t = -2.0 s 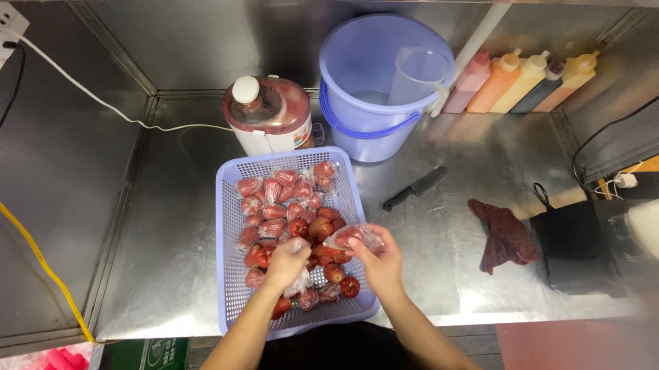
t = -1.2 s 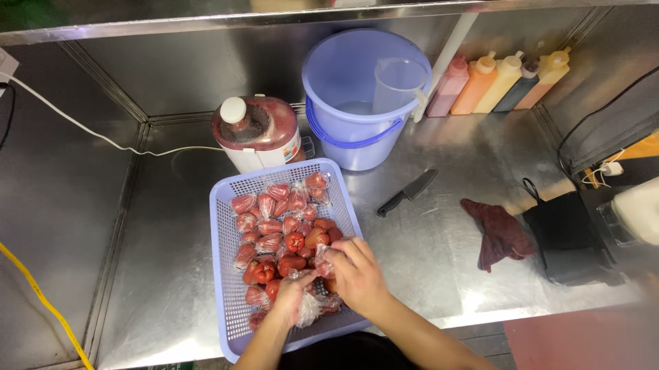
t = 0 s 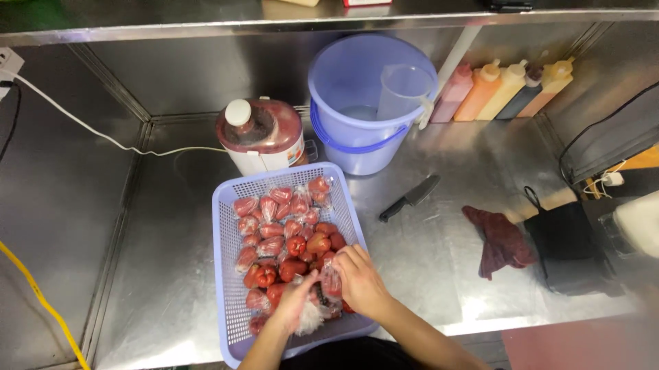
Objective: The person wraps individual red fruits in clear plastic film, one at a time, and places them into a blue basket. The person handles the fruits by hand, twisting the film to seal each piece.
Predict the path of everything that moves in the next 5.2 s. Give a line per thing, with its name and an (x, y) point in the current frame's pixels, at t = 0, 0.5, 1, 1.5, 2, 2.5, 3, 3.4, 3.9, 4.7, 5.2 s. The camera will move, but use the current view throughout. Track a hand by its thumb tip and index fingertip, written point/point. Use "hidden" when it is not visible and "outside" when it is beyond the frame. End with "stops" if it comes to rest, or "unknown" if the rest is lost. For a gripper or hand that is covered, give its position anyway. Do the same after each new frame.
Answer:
crumpled bunch of clear plastic film: (310, 312) (333, 285) (327, 281) (318, 273) (323, 285) (319, 292) (317, 300) (314, 301) (285, 296) (310, 305) (326, 282)
red wax apple: (331, 277) (360, 251) (352, 253) (336, 241) (340, 246) (340, 244) (332, 242) (333, 225) (331, 215) stops
red wax apple: (336, 305) (336, 305) (336, 305) (336, 305) (336, 305) (336, 305) (336, 305) (336, 305) (328, 304) (348, 277) (351, 252)
left hand: (313, 272)/(321, 280) (348, 264)/(347, 256) (339, 255)/(338, 251) (313, 236)/(314, 242) (326, 254)/(327, 254) (319, 264)/(317, 269) (313, 264)/(315, 272) (311, 262)/(316, 273) (277, 260)/(275, 255) (316, 268)/(318, 264) (341, 261)/(335, 255)
right hand: (340, 268)/(337, 264) (380, 230)/(373, 230) (372, 233)/(363, 228) (355, 236)/(355, 236) (355, 234)/(355, 235) (343, 239)/(344, 238) (344, 232)/(342, 230) (338, 218)/(339, 218) (328, 296)/(319, 290) (370, 268)/(368, 270) (365, 240)/(360, 240)

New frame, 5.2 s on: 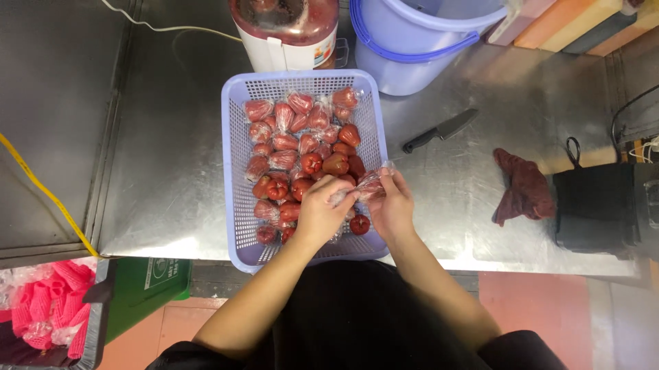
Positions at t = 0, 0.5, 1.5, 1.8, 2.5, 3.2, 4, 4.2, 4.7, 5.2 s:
crumpled bunch of clear plastic film: (338, 214) (337, 222) (342, 228) (326, 226) (315, 239) (336, 216) (346, 219) (344, 217) (334, 215) (332, 214)
red wax apple: (371, 185) (368, 183) (378, 189) (370, 197) (334, 190) hidden hidden hidden hidden (347, 190)
left hand: (358, 194)/(352, 186) (350, 192)/(351, 189) (359, 200)/(357, 196) (325, 192)/(328, 190) (334, 205)/(329, 205) (336, 173)/(340, 174) (353, 182)/(355, 185) (349, 179)/(354, 185) (336, 177)/(339, 184) (327, 180)/(334, 176)
right hand: (385, 172)/(379, 172) (387, 175)/(384, 170) (395, 179)/(390, 175) (385, 180)/(377, 179) (354, 162)/(343, 156) (384, 180)/(376, 181) (373, 177)/(374, 175) (371, 176)/(372, 173) (382, 175)/(377, 164) (372, 174)/(371, 169)

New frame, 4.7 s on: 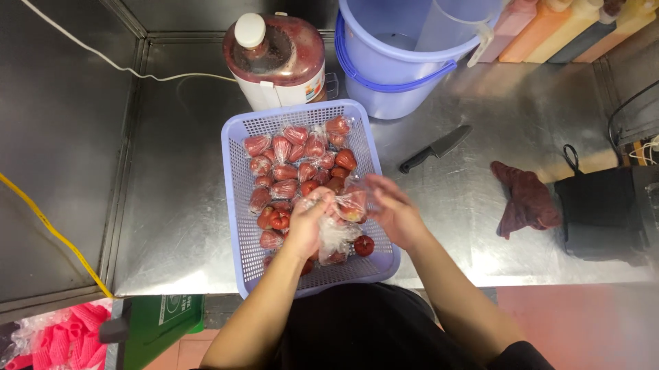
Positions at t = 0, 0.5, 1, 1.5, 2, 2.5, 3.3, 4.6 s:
crumpled bunch of clear plastic film: (334, 234) (333, 234) (321, 258) hidden hidden hidden (331, 239) (323, 222)
red wax apple: (351, 208) (355, 195) (348, 204) (345, 232) (345, 232) hidden hidden hidden
red wax apple: hidden hidden hidden (339, 259) (348, 255) (346, 250) (338, 199) (316, 185)
clear plastic wrapper: (352, 202) (354, 192) (351, 201) (378, 226) (391, 265) (392, 274) (357, 251) (368, 249)
left hand: (332, 197)/(336, 204) (325, 201)/(332, 196) (320, 225)/(319, 228) (343, 257)/(331, 245) (340, 260)/(338, 257) (349, 266)/(352, 241) (335, 203)/(335, 187) (309, 184)/(305, 169)
right hand: (376, 193)/(370, 182) (366, 192)/(364, 188) (367, 201)/(364, 199) (392, 211)/(396, 214) (383, 240)/(381, 234) (384, 241)/(380, 235) (349, 222)/(347, 215) (352, 213)/(351, 197)

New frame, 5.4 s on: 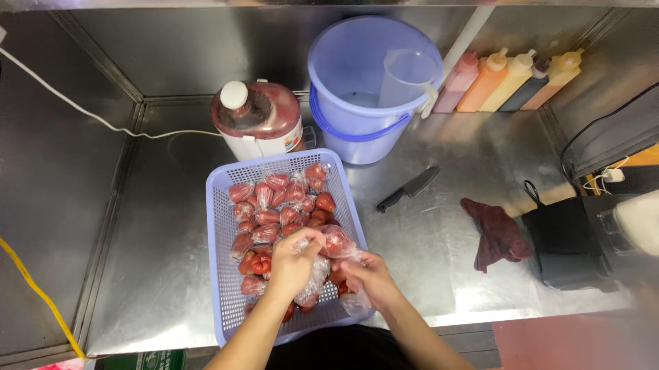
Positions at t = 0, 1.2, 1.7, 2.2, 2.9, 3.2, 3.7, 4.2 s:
crumpled bunch of clear plastic film: (313, 277) (299, 277) (301, 276) (303, 277) (299, 269) (303, 272) (297, 297) (305, 293)
red wax apple: (335, 243) (313, 237) (314, 241) (318, 243) (313, 259) (322, 259) (331, 259) (338, 256)
clear plastic wrapper: (355, 302) (356, 278) (357, 273) (347, 276) (362, 284) (365, 296) (351, 300) (353, 298)
left hand: (318, 238)/(321, 238) (291, 242)/(293, 240) (291, 245)/(294, 244) (296, 246)/(296, 247) (300, 247)/(300, 244) (305, 279)/(308, 274) (308, 262)/(309, 252) (324, 256)/(324, 250)
right hand: (342, 268)/(336, 260) (352, 239)/(354, 229) (345, 235)/(351, 231) (347, 240)/(351, 242) (355, 250)/(353, 252) (344, 263)/(343, 256) (328, 283)/(327, 250) (331, 275)/(339, 242)

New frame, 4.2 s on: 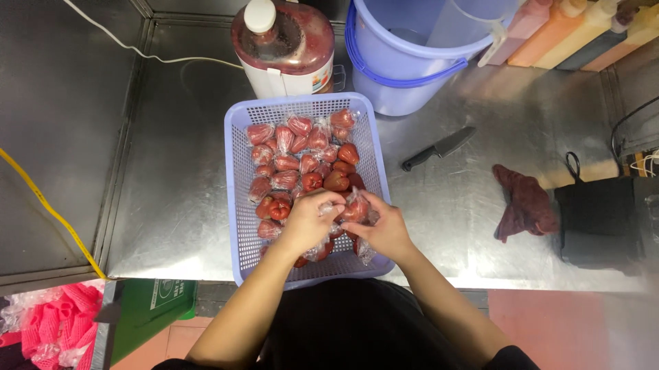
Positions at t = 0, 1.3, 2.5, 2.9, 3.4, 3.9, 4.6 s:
crumpled bunch of clear plastic film: (317, 242) (314, 220) (334, 257) (315, 259) (332, 242) (352, 239) (342, 248)
red wax apple: (355, 208) (353, 204) (350, 206) (364, 159) (362, 205) (363, 218) (377, 229)
clear plastic wrapper: (366, 251) (363, 229) (364, 217) (381, 202) (382, 237) (382, 250) (390, 247)
left hand: (340, 206)/(340, 200) (316, 188)/(317, 185) (356, 234)/(356, 233) (327, 240)/(326, 242) (331, 210)/(342, 199) (354, 204)/(366, 212) (361, 210)/(364, 204)
right hand: (345, 226)/(356, 192) (363, 198)/(361, 195) (360, 183)/(361, 181) (381, 166)/(377, 166) (383, 205)/(378, 199) (372, 226)/(369, 211) (385, 204)/(383, 200)

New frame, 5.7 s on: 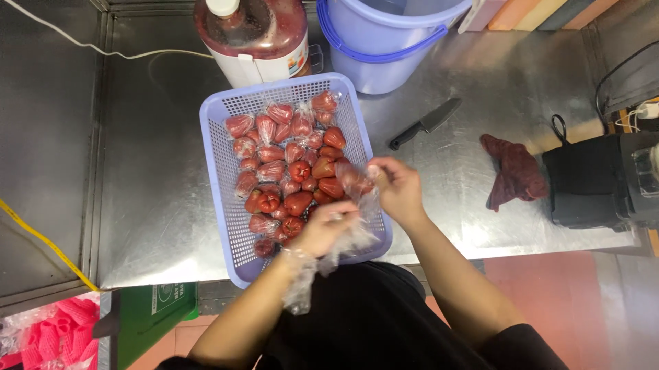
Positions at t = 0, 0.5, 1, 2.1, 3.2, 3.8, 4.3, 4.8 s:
crumpled bunch of clear plastic film: (335, 250) (319, 269) (303, 234) (341, 193) (341, 221) (338, 221) (327, 208) (332, 212)
red wax apple: (353, 180) (354, 182) (353, 204) (349, 217) (371, 213) (353, 184) (343, 176) (353, 182)
clear plastic wrapper: (371, 209) (368, 214) (369, 238) (375, 246) (384, 233) (373, 236) (374, 225) hidden
left hand: (359, 220)/(362, 220) (349, 230)/(341, 233) (313, 209)/(312, 216) (347, 204)/(336, 191) (357, 199)/(361, 193) (340, 178)/(349, 197) (342, 183)/(341, 160) (349, 179)/(352, 179)
right hand: (373, 170)/(370, 166) (377, 172)/(372, 171) (362, 193)/(355, 185) (345, 211)/(343, 209) (385, 179)/(382, 176) (374, 193)/(367, 190) (360, 191)/(360, 183) (362, 190)/(362, 185)

